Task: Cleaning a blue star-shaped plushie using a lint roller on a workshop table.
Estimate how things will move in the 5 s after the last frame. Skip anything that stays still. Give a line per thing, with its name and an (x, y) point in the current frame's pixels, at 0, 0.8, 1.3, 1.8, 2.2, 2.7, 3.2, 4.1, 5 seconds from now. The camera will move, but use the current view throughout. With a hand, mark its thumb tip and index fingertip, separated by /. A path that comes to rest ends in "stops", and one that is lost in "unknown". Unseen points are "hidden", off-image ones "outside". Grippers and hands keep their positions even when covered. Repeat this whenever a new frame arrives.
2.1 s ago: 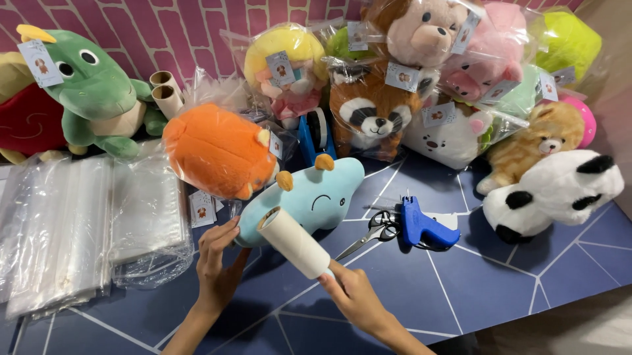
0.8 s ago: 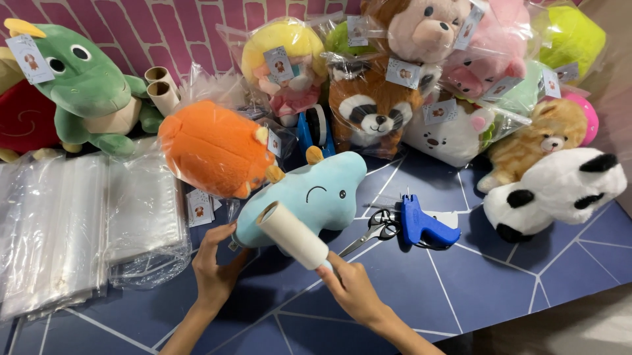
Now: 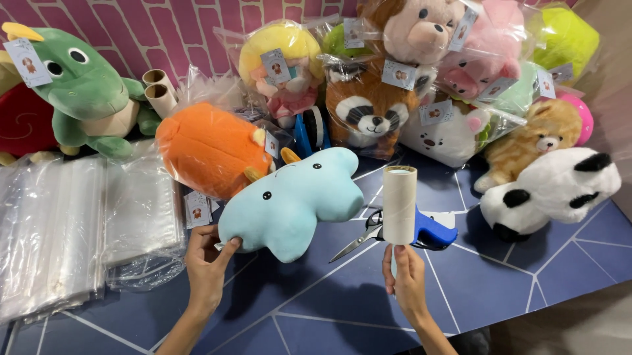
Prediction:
light blue plushie with orange feet: (290, 204) (293, 226) (279, 226) (283, 223) (286, 221) (289, 219) (289, 218) (291, 220) (307, 221)
lint roller: (399, 205) (358, 209) (342, 215) (348, 208) (363, 202) (371, 197) (369, 208) (336, 233) (388, 196)
left hand: (238, 239)/(224, 230) (233, 236)/(235, 221) (308, 235)/(319, 220) (307, 239)/(314, 225) (305, 237)/(311, 229) (304, 235)/(315, 229) (306, 235)/(317, 231) (303, 239)/(317, 227) (300, 239)/(310, 233)
right hand: (397, 246)/(385, 269) (365, 248)/(358, 266) (351, 255)/(346, 270) (361, 249)/(351, 249) (368, 245)/(358, 244) (376, 237)/(365, 237) (372, 250)/(367, 263) (356, 271)/(349, 259) (390, 239)/(385, 258)

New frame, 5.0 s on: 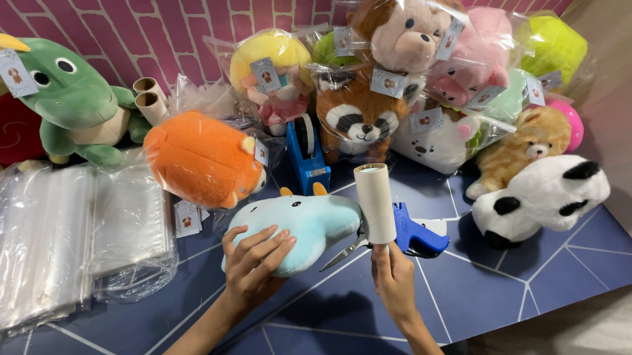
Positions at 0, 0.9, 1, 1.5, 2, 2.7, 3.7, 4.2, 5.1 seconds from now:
light blue plushie with orange feet: (290, 231) (304, 207) (298, 215) (280, 218) (298, 219) (300, 222) (301, 224) (295, 222) (292, 213)
lint roller: (375, 204) (365, 180) (359, 185) (333, 193) (330, 226) (356, 211) (350, 205) (358, 204) (361, 195)
left hand: (283, 249)/(293, 243) (299, 241)/(261, 211) (290, 246)/(256, 212) (283, 227)/(250, 192) (309, 251)/(286, 236) (299, 258)/(285, 248) (286, 250)/(280, 249) (279, 244)/(278, 246) (280, 242)/(256, 233)
right hand: (377, 248)/(373, 267) (373, 226)/(365, 250) (367, 230)/(361, 253) (346, 238)/(342, 258) (357, 265)/(352, 268) (366, 255)/(359, 262) (362, 247)/(356, 264) (367, 243)/(364, 264) (366, 238)/(362, 257)

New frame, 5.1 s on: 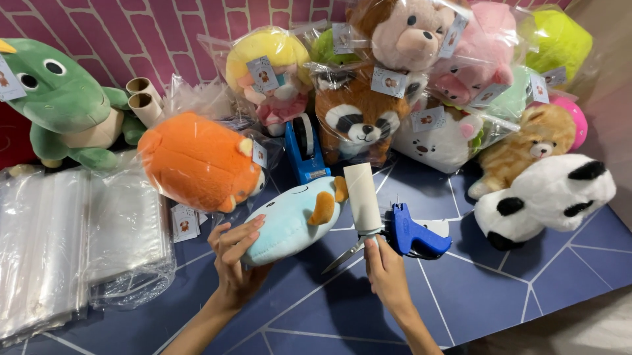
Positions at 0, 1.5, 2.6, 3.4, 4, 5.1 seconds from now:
light blue plushie with orange feet: (291, 220) (267, 227) (270, 231) (284, 216) (282, 215) (289, 214)
lint roller: (362, 198) (334, 208) (337, 212) (362, 201) (332, 221) (333, 221)
left hand: (280, 249)/(255, 242) (231, 262)/(208, 245) (291, 251)/(275, 210) (289, 241)/(268, 215) (289, 243)/(268, 216) (286, 246)/(260, 221)
right hand: (368, 243)/(363, 262) (352, 251)/(345, 262) (357, 259)/(356, 254) (375, 248)/(372, 255) (352, 266)/(350, 253) (358, 259)/(352, 245)

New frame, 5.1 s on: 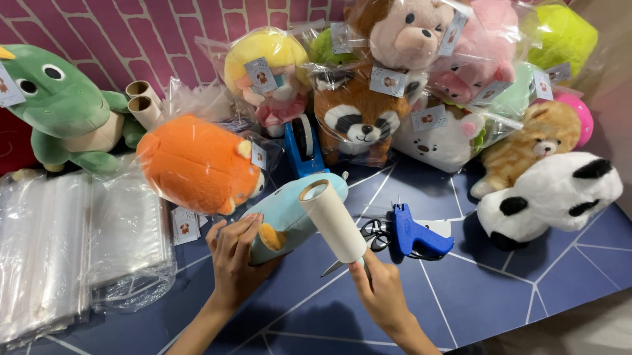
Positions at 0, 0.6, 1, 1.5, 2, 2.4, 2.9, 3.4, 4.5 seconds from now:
light blue plushie with orange feet: (288, 214) (297, 219) (299, 219) (303, 212) (277, 231) (297, 229) (291, 230) (289, 232) (282, 224)
lint roller: (333, 221) (368, 196) (365, 198) (360, 202) (324, 214) (341, 218) (350, 213) (337, 230) (346, 201)
left hand: (287, 247)/(260, 222) (291, 255)/(260, 232) (293, 253)/(255, 231) (291, 254)/(267, 204) (304, 261)/(264, 207) (292, 239)/(299, 242) (285, 240)/(293, 250) (286, 240)/(293, 248) (288, 252)/(248, 225)
right hand: (358, 259)/(353, 245) (372, 238)/(367, 261) (372, 239)/(368, 268) (369, 248)/(362, 256) (348, 262)/(350, 235) (364, 267)/(358, 249) (369, 257)/(363, 250) (362, 266)/(358, 247) (362, 245)/(360, 265)

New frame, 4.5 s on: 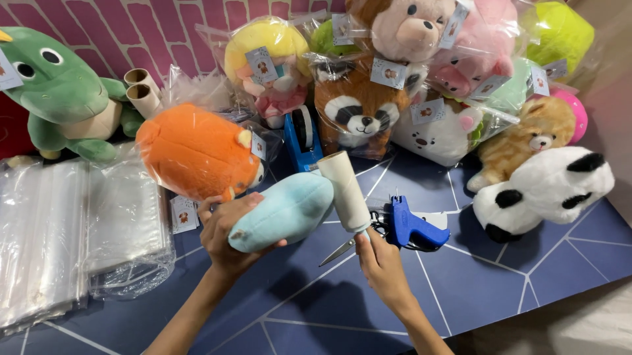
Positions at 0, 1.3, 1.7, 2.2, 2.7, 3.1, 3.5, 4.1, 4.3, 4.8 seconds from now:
light blue plushie with orange feet: (282, 211) (278, 198) (277, 197) (272, 197) (285, 214) (288, 212) (293, 211) stops
lint roller: (345, 191) (358, 167) (356, 176) (349, 196) (338, 208) (318, 214) (282, 241) (286, 239) (322, 215) (294, 240)
left hand: (288, 239)/(248, 212) (263, 216)/(240, 192) (262, 216)/(233, 189) (246, 204)/(211, 188) (252, 256)/(235, 228) (252, 258)/(232, 226) (252, 255)/(237, 230) stops
right hand: (360, 234)/(358, 254) (367, 207)/(363, 224) (364, 215)/(359, 232) (362, 239)/(351, 248) (344, 255)/(338, 253) (339, 258)/(339, 249) (318, 279)/(323, 270) (322, 279)/(329, 273) (346, 264)/(346, 253) (329, 283)/(336, 276)

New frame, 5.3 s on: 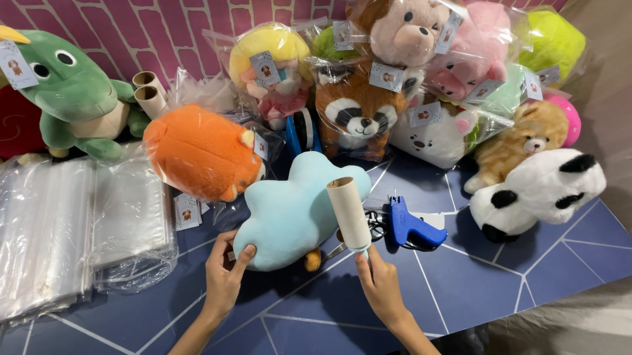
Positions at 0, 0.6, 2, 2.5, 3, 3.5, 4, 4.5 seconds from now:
lint roller: (349, 213) (303, 242) (371, 203) (357, 207) (342, 211) (325, 218) (335, 219) (339, 212)
left hand: (252, 247)/(248, 238) (245, 243)/(240, 238) (262, 265)/(243, 240) (256, 263)/(246, 243) (251, 257)/(248, 236) (253, 258)/(249, 236) (248, 255)/(249, 237) (245, 255)/(249, 239)
right hand: (361, 255)/(356, 237) (334, 273)/(335, 265) (372, 245)/(365, 233) (361, 250)/(355, 251) (351, 251)/(351, 252) (343, 256)/(345, 255) (351, 259)/(351, 256) (350, 254)/(349, 251)

